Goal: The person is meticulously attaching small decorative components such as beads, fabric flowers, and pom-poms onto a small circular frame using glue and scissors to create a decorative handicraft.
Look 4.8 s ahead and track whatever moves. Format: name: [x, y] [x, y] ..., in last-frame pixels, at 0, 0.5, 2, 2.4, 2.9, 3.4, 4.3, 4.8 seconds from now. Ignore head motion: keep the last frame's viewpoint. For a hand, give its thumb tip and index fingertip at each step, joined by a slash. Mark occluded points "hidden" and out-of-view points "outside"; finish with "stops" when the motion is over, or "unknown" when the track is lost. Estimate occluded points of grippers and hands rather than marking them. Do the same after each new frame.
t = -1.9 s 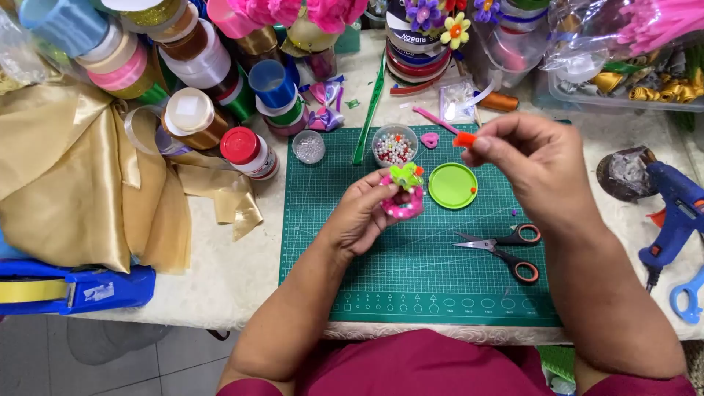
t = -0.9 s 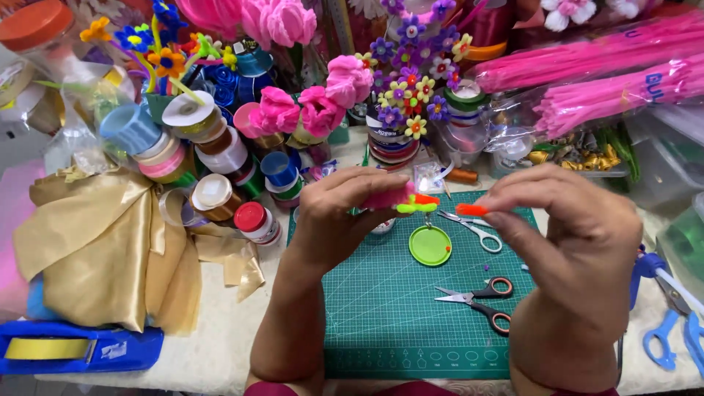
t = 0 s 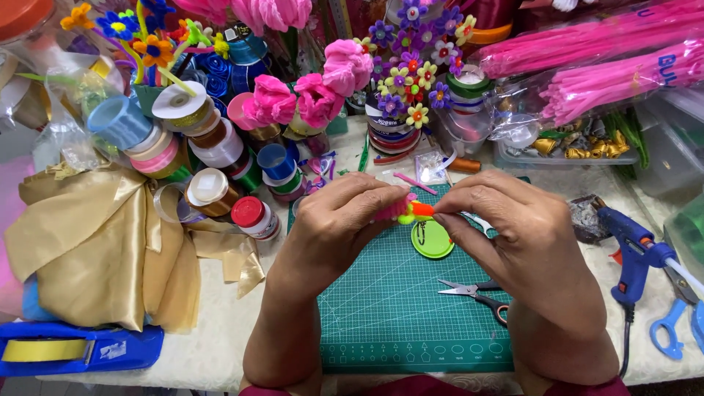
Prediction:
pink beaded ring with green flower: [396, 209] [397, 210] [411, 201] [412, 200] [412, 194] [415, 194] [412, 188] [412, 188]
orange pipe-cleaner piece: [424, 209] [421, 209] hidden [436, 192] [437, 184] [438, 176] stops
left hand: [399, 219]/[404, 189] [402, 215]/[402, 190] [428, 216]/[427, 188] [429, 211]/[427, 183] [430, 203]/[425, 179] [433, 201]/[429, 179] [432, 194]/[427, 174] [432, 195]/[427, 172]
right hand: [433, 215]/[440, 206] [431, 215]/[436, 209] [432, 189]/[435, 188] [438, 182]/[440, 186] [432, 182]/[433, 182] [435, 179]/[436, 177] [433, 167]/[440, 172] [438, 171]/[436, 166]

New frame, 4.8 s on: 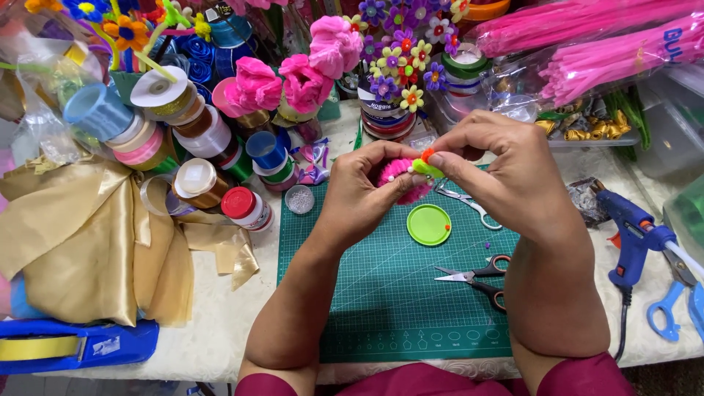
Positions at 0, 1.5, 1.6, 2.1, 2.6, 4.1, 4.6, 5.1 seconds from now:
pink beaded ring with green flower: [405, 174] [399, 157] [397, 158] [432, 172] [436, 174] [438, 176] [427, 168] [421, 167]
orange pipe-cleaner piece: [429, 155] [428, 168] [427, 173] [457, 190] [462, 193] [464, 195] [452, 184] [446, 185]
left hand: [425, 181]/[420, 157] [412, 179]/[409, 168] [406, 186]/[407, 175] [431, 208]/[443, 192] [436, 210]/[445, 196] [439, 209]/[446, 197] [428, 201]/[437, 186] [422, 196]/[428, 183]
right hand: [431, 156]/[429, 150] [476, 157]/[473, 154] [484, 145]/[473, 152] [470, 172]/[482, 170] [479, 160]/[465, 163] [477, 172]/[492, 194] [461, 187]/[470, 174] [454, 197]/[455, 181]

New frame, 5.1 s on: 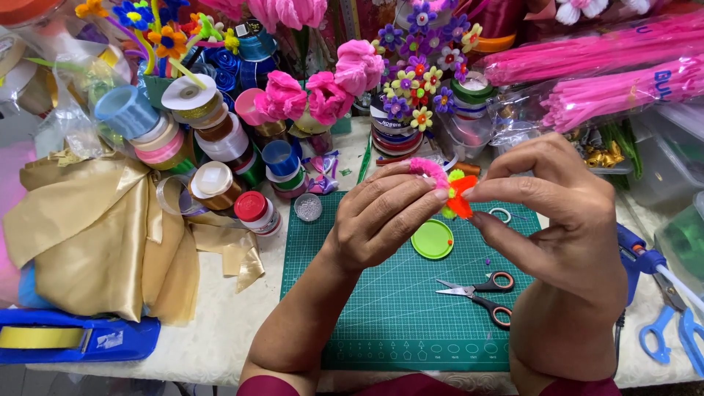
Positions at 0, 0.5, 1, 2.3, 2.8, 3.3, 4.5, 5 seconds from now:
pink beaded ring with green flower: [438, 178] [442, 182] [441, 181] [453, 190] [455, 194] [455, 192] [410, 161] [419, 171]
orange pipe-cleaner piece: [460, 196] [463, 200] [461, 199] [473, 211] [476, 214] [476, 210] [399, 130] [409, 140]
left hand: [436, 205]/[444, 192] [441, 212]/[446, 196] [441, 210]/[444, 193] [446, 217]/[458, 204] [457, 222]/[460, 208] [453, 218]/[460, 203] [403, 154]/[402, 134] [416, 165]/[414, 142]
right hand: [466, 207]/[468, 192] [469, 201]/[468, 194] [469, 200]/[469, 192] [480, 189]/[481, 186] [491, 153]/[500, 147] [478, 162]/[501, 163] [666, 100]/[648, 117] [472, 137]/[474, 133]

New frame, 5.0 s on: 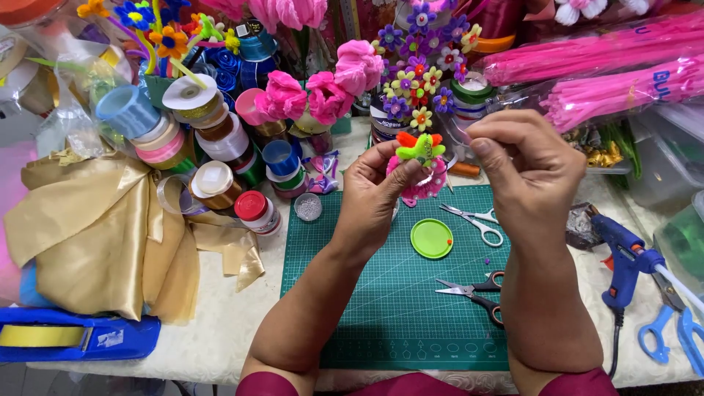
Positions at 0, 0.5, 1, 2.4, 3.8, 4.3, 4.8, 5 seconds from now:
pink beaded ring with green flower: [418, 171] [428, 177] [424, 175] [434, 171] [438, 178] stops
orange pipe-cleaner piece: [408, 140] [424, 151] [419, 146] [412, 150] [414, 162] stops
left hand: [416, 164]/[413, 141] [431, 179]/[426, 153] [427, 169]/[421, 150] [405, 156]/[406, 149] [407, 159]/[412, 164] stops
right hand: [471, 136]/[473, 133] [456, 147]/[457, 152] [456, 139]/[455, 141] [437, 154]/[437, 142] [431, 172]/[436, 147] stops

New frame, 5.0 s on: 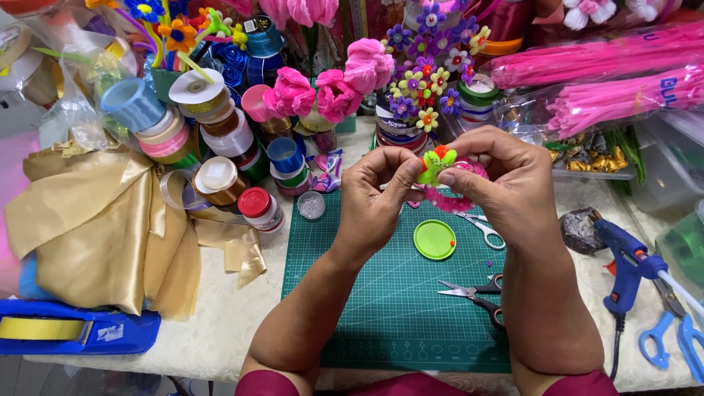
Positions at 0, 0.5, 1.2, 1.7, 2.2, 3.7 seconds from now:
pink beaded ring with green flower: [448, 181] [458, 170] [415, 163] [421, 179] stops
orange pipe-cleaner piece: [424, 164] [430, 152] [426, 143] [454, 172] [453, 176] [442, 166]
left hand: [419, 160]/[423, 166] [434, 174]/[424, 137] [428, 165]/[418, 142] [445, 191]/[433, 167] [456, 202]/[441, 168] [443, 191]/[437, 166]
right hand: [441, 173]/[449, 150] [456, 159]/[462, 134] [455, 162]/[471, 126] [464, 174]/[466, 158] [458, 174]/[462, 168] [471, 170]/[463, 162]

